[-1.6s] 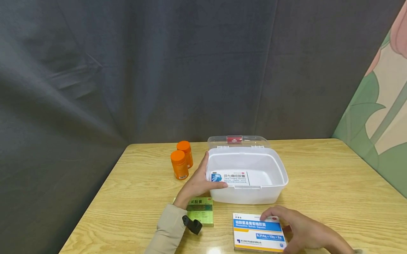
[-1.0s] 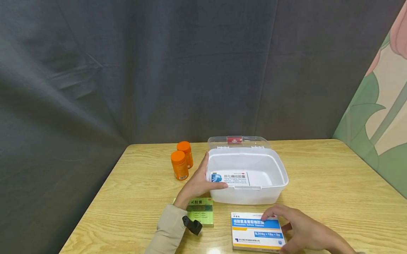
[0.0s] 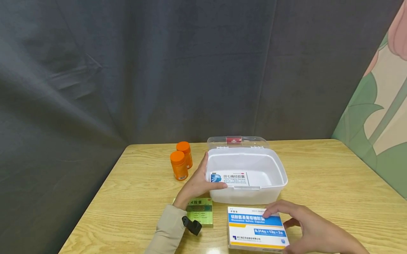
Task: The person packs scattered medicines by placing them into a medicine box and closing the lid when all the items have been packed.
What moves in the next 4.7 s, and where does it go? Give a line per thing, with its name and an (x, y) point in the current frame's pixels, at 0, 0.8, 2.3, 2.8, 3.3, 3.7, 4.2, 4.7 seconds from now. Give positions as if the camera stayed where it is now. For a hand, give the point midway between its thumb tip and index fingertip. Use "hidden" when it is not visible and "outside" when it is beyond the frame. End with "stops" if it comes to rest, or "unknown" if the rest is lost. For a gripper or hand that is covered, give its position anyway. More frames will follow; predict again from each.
white and blue medicine carton: (257, 229) (264, 205) (262, 177) (256, 170) (253, 164) (249, 163) (244, 163) (241, 163)
right hand: (277, 230) (287, 212) (283, 186) (277, 179) (272, 172) (267, 169) (262, 169) (257, 169)

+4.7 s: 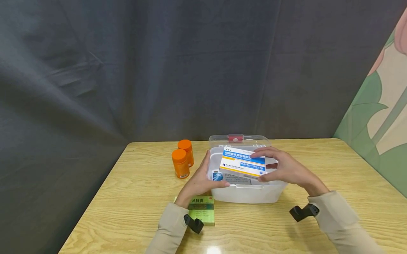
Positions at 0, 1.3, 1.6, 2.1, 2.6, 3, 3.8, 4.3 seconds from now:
white and blue medicine carton: (243, 163) (233, 174) stops
right hand: (260, 169) (250, 178) (249, 178) (247, 178) (258, 155) (280, 151) (280, 165) (279, 166)

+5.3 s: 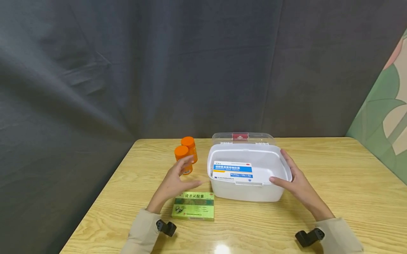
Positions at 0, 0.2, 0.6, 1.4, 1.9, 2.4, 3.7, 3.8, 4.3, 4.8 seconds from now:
green medicine carton: (193, 205) (193, 205) (193, 205) (193, 205) (193, 205) (193, 205) (192, 205) (192, 205) (188, 205) (188, 194)
left hand: (201, 169) (198, 172) (194, 175) (188, 187) (190, 201) (189, 204) (184, 202) (183, 202) (178, 200) (177, 191)

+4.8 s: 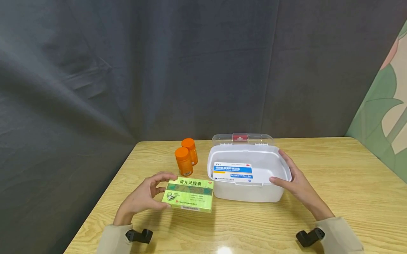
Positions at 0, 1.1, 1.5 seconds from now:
green medicine carton: (188, 194) (197, 170) (206, 166)
left hand: (177, 191) (185, 172) (194, 167)

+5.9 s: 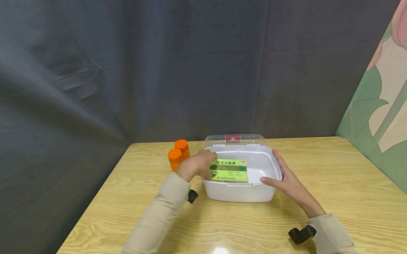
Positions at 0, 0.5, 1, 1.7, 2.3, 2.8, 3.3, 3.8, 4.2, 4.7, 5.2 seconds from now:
left hand: (218, 171) (217, 171) (217, 165) (217, 148) (202, 142) (193, 141) (187, 143) (183, 145) (181, 147) (181, 150) (182, 152)

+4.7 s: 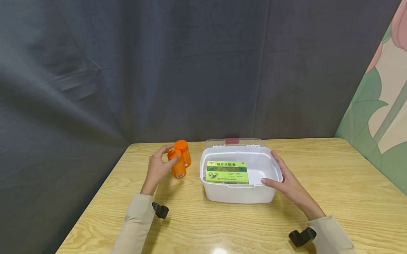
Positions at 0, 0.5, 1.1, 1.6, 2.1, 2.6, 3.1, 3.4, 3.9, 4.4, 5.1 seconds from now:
orange pill bottle: (177, 164) (177, 164) (177, 164) (177, 163) (175, 164) (175, 164) (173, 162) (174, 160) (176, 155) (178, 149) (183, 142)
left hand: (181, 150) (182, 153) (183, 155) (182, 155) (181, 154) (180, 154) (178, 152) (180, 150) (182, 145) (183, 139) (188, 131)

